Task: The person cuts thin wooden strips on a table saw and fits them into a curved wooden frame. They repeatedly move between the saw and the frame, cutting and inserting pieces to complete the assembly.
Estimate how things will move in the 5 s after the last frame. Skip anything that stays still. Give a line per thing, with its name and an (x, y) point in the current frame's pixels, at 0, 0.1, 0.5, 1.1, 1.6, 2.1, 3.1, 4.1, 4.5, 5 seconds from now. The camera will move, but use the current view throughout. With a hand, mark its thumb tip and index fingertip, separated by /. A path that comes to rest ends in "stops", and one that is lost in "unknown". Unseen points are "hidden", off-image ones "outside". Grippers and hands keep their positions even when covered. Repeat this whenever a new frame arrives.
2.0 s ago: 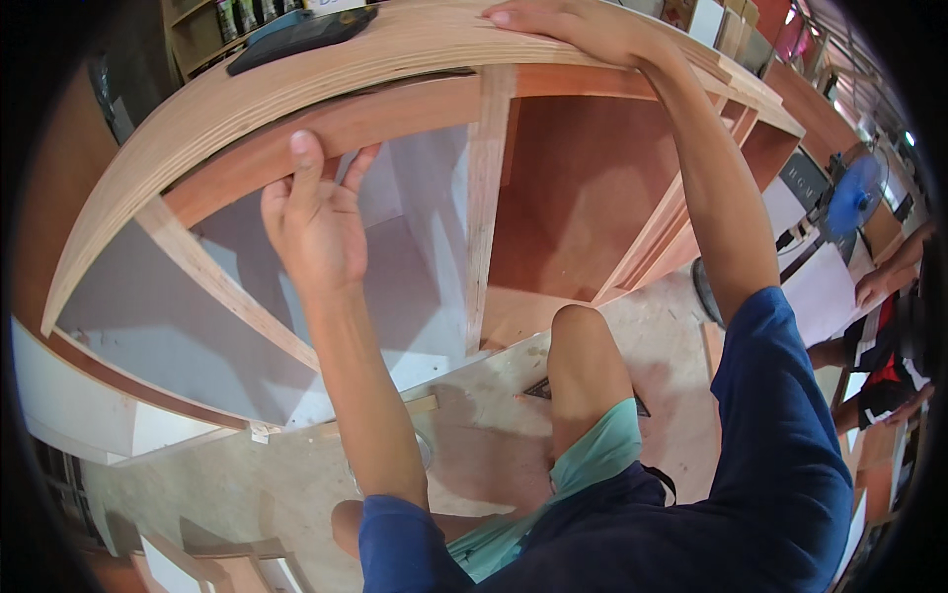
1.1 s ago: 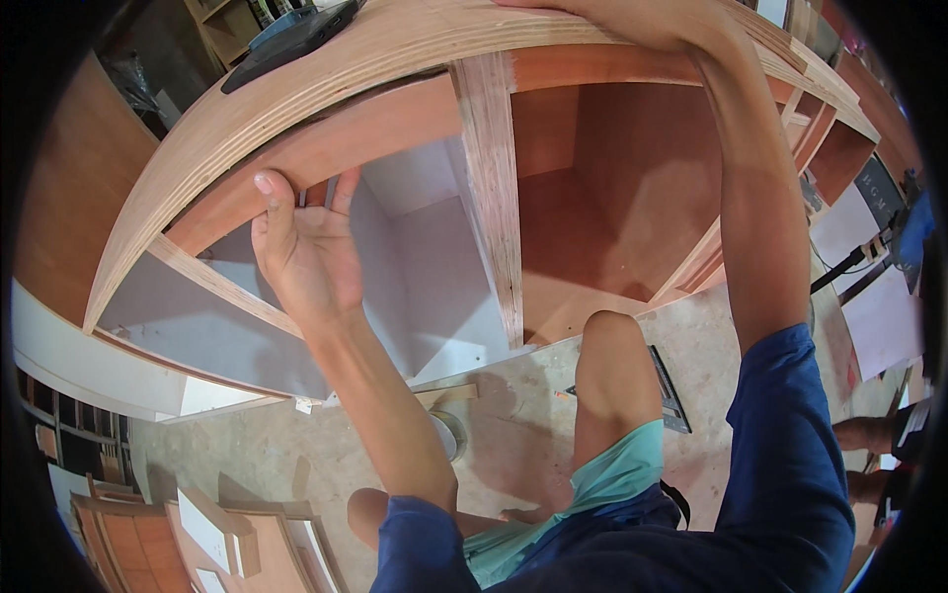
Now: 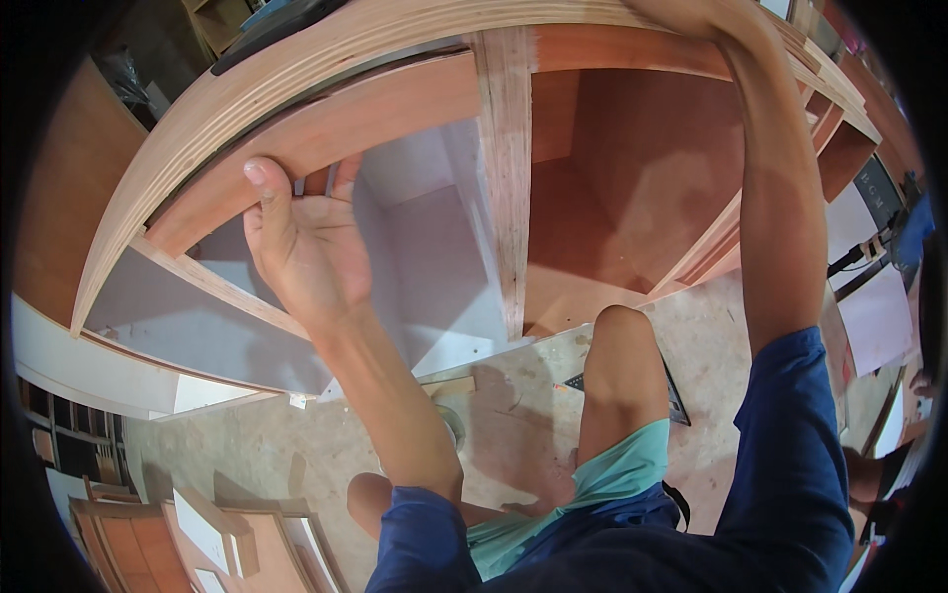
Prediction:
short reddish plywood strip: (304, 136) (301, 138) (304, 137) (305, 143) (281, 154) (295, 141) (281, 176) (399, 336) hidden hidden
left hand: (242, 168)/(263, 123) (244, 168)/(267, 122) (243, 171)/(270, 123) (247, 174)/(275, 127) (275, 149)/(304, 116) (297, 136)/(334, 108) (198, 238)/(215, 169) (423, 341)/(417, 317) unknown
right hand: outside outside outside outside outside outside outside (593, 21)/outside (547, 51)/(543, 20) unknown

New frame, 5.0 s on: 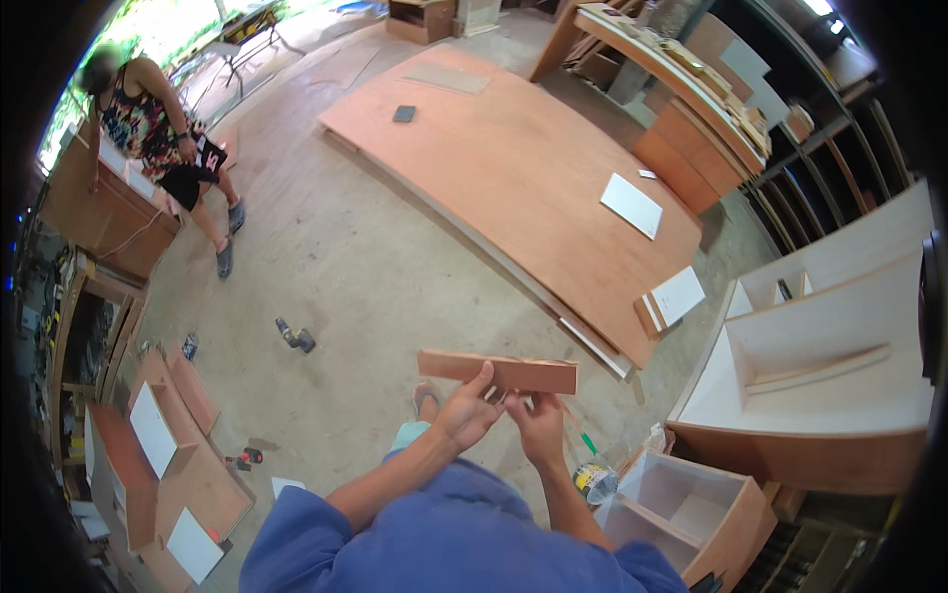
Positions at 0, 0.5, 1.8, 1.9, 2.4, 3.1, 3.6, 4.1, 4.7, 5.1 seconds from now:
short reddish plywood strip: (498, 372) (371, 134) (219, 29) (212, 28) (202, 41) (236, 13) stops
left hand: (484, 361)/(496, 362) (370, 134)/(358, 101) (225, 29)/(219, 31) (218, 28)/(213, 30) (206, 40)/(202, 44) (234, 14)/(233, 14) stops
right hand: (508, 400)/(522, 376) (385, 125)/(385, 131) outside outside outside/(210, 0) (233, 16)/(238, 11) (234, 19)/(236, 16) stops

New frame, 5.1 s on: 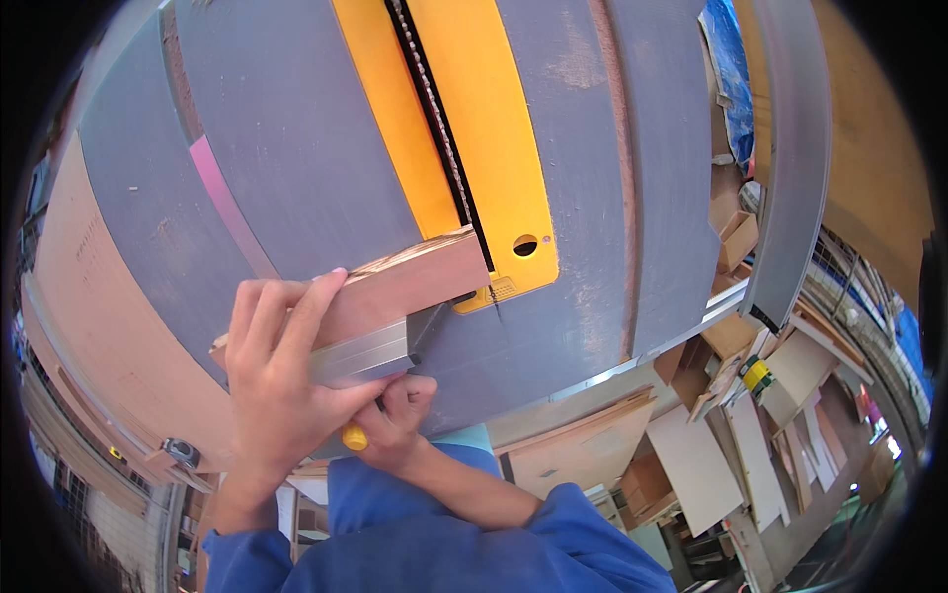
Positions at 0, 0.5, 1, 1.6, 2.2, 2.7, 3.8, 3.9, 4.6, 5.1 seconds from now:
black miter gauge with yellow knob: (363, 365) (364, 365) (363, 363) (360, 359) (357, 358) (356, 357) (353, 347) (364, 363) (359, 381) (356, 359)
left hand: (368, 368)/(342, 273) (356, 367)/(341, 275) (353, 366)/(340, 272) (349, 363)/(339, 267) (349, 364)/(332, 265) (349, 365)/(330, 266) (358, 336)/(337, 264) (370, 345)/(350, 284) (381, 340)/(350, 282) (370, 343)/(339, 273)
right hand: (339, 406)/(343, 395) (338, 409)/(344, 401) (336, 406)/(342, 398) (335, 403)/(341, 395) (333, 405)/(338, 396) (331, 406)/(337, 393) (333, 384)/(336, 360) (341, 391)/(347, 370) (411, 468)/(438, 454) (338, 382)/(352, 364)

